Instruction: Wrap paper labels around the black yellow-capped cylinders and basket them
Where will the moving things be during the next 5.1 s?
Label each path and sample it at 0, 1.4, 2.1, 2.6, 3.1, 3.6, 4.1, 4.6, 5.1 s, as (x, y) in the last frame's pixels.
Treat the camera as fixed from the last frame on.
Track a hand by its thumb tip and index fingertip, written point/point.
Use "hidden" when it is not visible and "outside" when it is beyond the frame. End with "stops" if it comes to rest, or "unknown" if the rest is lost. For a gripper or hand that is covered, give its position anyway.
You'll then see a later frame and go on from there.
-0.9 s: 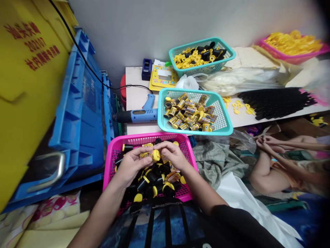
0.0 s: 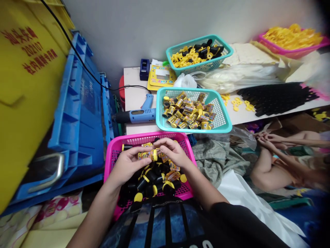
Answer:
black cylinder with yellow cap: (150, 156) (156, 165) (154, 159) (147, 163) (134, 165) (122, 176) hidden hidden hidden
yellow printed label: (144, 156) (152, 165) (151, 161) (144, 165) (126, 166) (116, 176) hidden hidden hidden
left hand: (153, 160)/(152, 150) (164, 171)/(159, 159) (146, 160)/(150, 150) (137, 162)/(137, 159) (136, 168)/(136, 156) (129, 183)/(128, 168) (130, 154)/(129, 147) (124, 155)/(125, 152) (159, 153)/(157, 144)
right hand: (159, 151)/(155, 146) (164, 166)/(150, 153) (156, 165)/(154, 151) (149, 173)/(146, 154) (137, 174)/(133, 149) (131, 166)/(119, 159) (175, 132)/(180, 118) (170, 151)/(168, 151) (159, 152)/(155, 137)

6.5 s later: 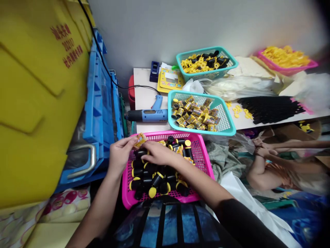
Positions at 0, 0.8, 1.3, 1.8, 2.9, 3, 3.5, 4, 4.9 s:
yellow printed label: (140, 141) (162, 147) (167, 150) (202, 113) hidden hidden hidden hidden hidden
black cylinder with yellow cap: (142, 152) (167, 146) (168, 150) (200, 113) hidden hidden hidden hidden hidden
yellow printed label: hidden hidden hidden (186, 153) (167, 140) (160, 139) (154, 140) (155, 144) (161, 145)
black cylinder with yellow cap: hidden hidden hidden hidden hidden hidden (161, 166) (175, 138) (174, 145)
left hand: (137, 138)/(137, 136) (164, 148)/(161, 141) (174, 154)/(169, 146) (174, 141)/(171, 125) (167, 143)/(162, 132) (157, 139)/(154, 135) (150, 141)/(147, 140) (152, 144)/(149, 142) (157, 144)/(155, 141)
right hand: (143, 158)/(139, 149) (167, 151)/(166, 142) (175, 146)/(164, 145) (200, 121)/(201, 110) (173, 134)/(172, 130) (164, 140)/(162, 141) (158, 170)/(154, 163) (178, 138)/(176, 133) (179, 140)/(174, 142)

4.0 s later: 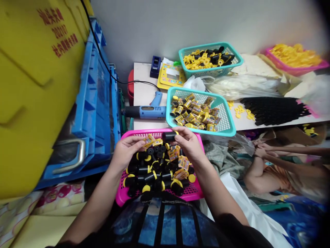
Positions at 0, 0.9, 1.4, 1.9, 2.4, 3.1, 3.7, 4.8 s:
yellow printed label: (148, 142) (154, 144) (160, 145) (158, 146) (163, 150) hidden hidden hidden
black cylinder with yellow cap: (170, 136) (169, 144) (166, 145) (161, 147) (164, 150) hidden hidden hidden
yellow printed label: hidden hidden hidden hidden hidden (175, 153) (175, 149) (171, 142)
left hand: (145, 142)/(143, 140) (151, 142)/(149, 139) (156, 145)/(156, 142) (162, 151)/(159, 142) (168, 152)/(166, 144) (155, 141)/(156, 135) (173, 156)/(172, 145) (170, 140)/(169, 139)
right hand: (173, 136)/(171, 131) (173, 138)/(169, 141) (167, 139)/(168, 143) (166, 151)/(164, 142) (174, 140)/(160, 141) (183, 147)/(185, 148) (180, 153)/(173, 139) (195, 138)/(197, 131)

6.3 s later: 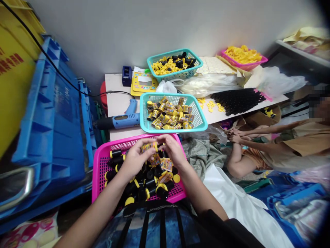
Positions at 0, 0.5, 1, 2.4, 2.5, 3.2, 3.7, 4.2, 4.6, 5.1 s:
yellow printed label: hidden (154, 158) (154, 155) (142, 149) (143, 149) (153, 150) (162, 153) (156, 122) hidden hidden
black cylinder with yellow cap: hidden hidden hidden (160, 141) (161, 138) (158, 149) (164, 153) (159, 121) hidden hidden
left hand: (158, 145)/(157, 139) (150, 137)/(151, 134) (154, 151)/(153, 144) (140, 144)/(142, 144) (142, 146)/(143, 145) (161, 153)/(160, 143) (170, 156)/(169, 147) (167, 126)/(164, 116) (155, 141)/(156, 137) (154, 152)/(154, 149)
right hand: (165, 137)/(157, 141) (155, 157)/(158, 154) (156, 150)/(153, 142) (159, 146)/(154, 140) (161, 142)/(161, 134) (162, 155)/(165, 144) (172, 147)/(161, 144) (172, 138)/(168, 139) (159, 154)/(159, 155) (162, 142)/(160, 139)

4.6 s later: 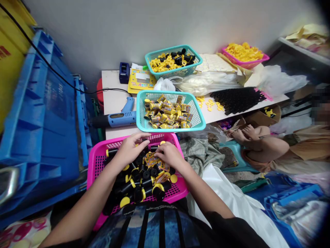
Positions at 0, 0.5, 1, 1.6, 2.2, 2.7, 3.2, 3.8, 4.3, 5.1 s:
yellow printed label: (152, 159) (150, 158) (148, 156) (148, 150) (151, 151) (149, 155) (149, 157) hidden hidden hidden
black cylinder with yellow cap: hidden hidden (162, 143) (156, 148) (160, 149) (154, 154) (153, 157) hidden hidden hidden
yellow printed label: hidden hidden hidden hidden hidden hidden hidden (148, 157) (142, 147) (139, 151)
left hand: (150, 142)/(151, 136) (150, 152)/(150, 149) (147, 151)/(144, 140) (147, 147)/(148, 146) (150, 150)/(153, 145) (158, 158)/(156, 149) (159, 161)/(157, 153) (146, 133)/(148, 129) (144, 150)/(143, 140) (140, 148)/(141, 147)
right hand: (155, 155)/(155, 155) (158, 142)/(156, 139) (163, 146)/(158, 144) (160, 144)/(157, 147) (162, 154)/(162, 145) (160, 151)/(152, 146) (157, 155)/(153, 149) (151, 155)/(152, 156) (144, 148)/(145, 142) (154, 152)/(154, 148)

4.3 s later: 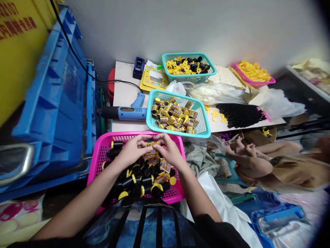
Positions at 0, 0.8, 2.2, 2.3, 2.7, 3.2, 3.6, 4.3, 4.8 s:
yellow printed label: (151, 145) (148, 148) (153, 156) (152, 156) (157, 134) hidden hidden hidden hidden
black cylinder with yellow cap: hidden (158, 146) (157, 156) (156, 156) (160, 134) hidden hidden hidden hidden
yellow printed label: hidden hidden hidden hidden hidden (144, 148) (146, 144) (140, 143) (145, 148)
black cylinder with yellow cap: hidden hidden hidden hidden hidden hidden hidden (160, 135) (155, 147)
left hand: (153, 148)/(152, 138) (150, 145)/(149, 144) (161, 159)/(160, 150) (162, 160)/(161, 151) (170, 137)/(167, 129) (151, 146)/(152, 141) (150, 146)/(147, 135) (141, 140)/(139, 139) (146, 143)/(145, 142)
right hand: (154, 146)/(155, 140) (158, 151)/(158, 147) (164, 151)/(153, 146) (163, 152)/(153, 148) (175, 137)/(167, 139) (144, 155)/(145, 157) (147, 143)/(148, 137) (157, 141)/(160, 135) (154, 153)/(157, 144)

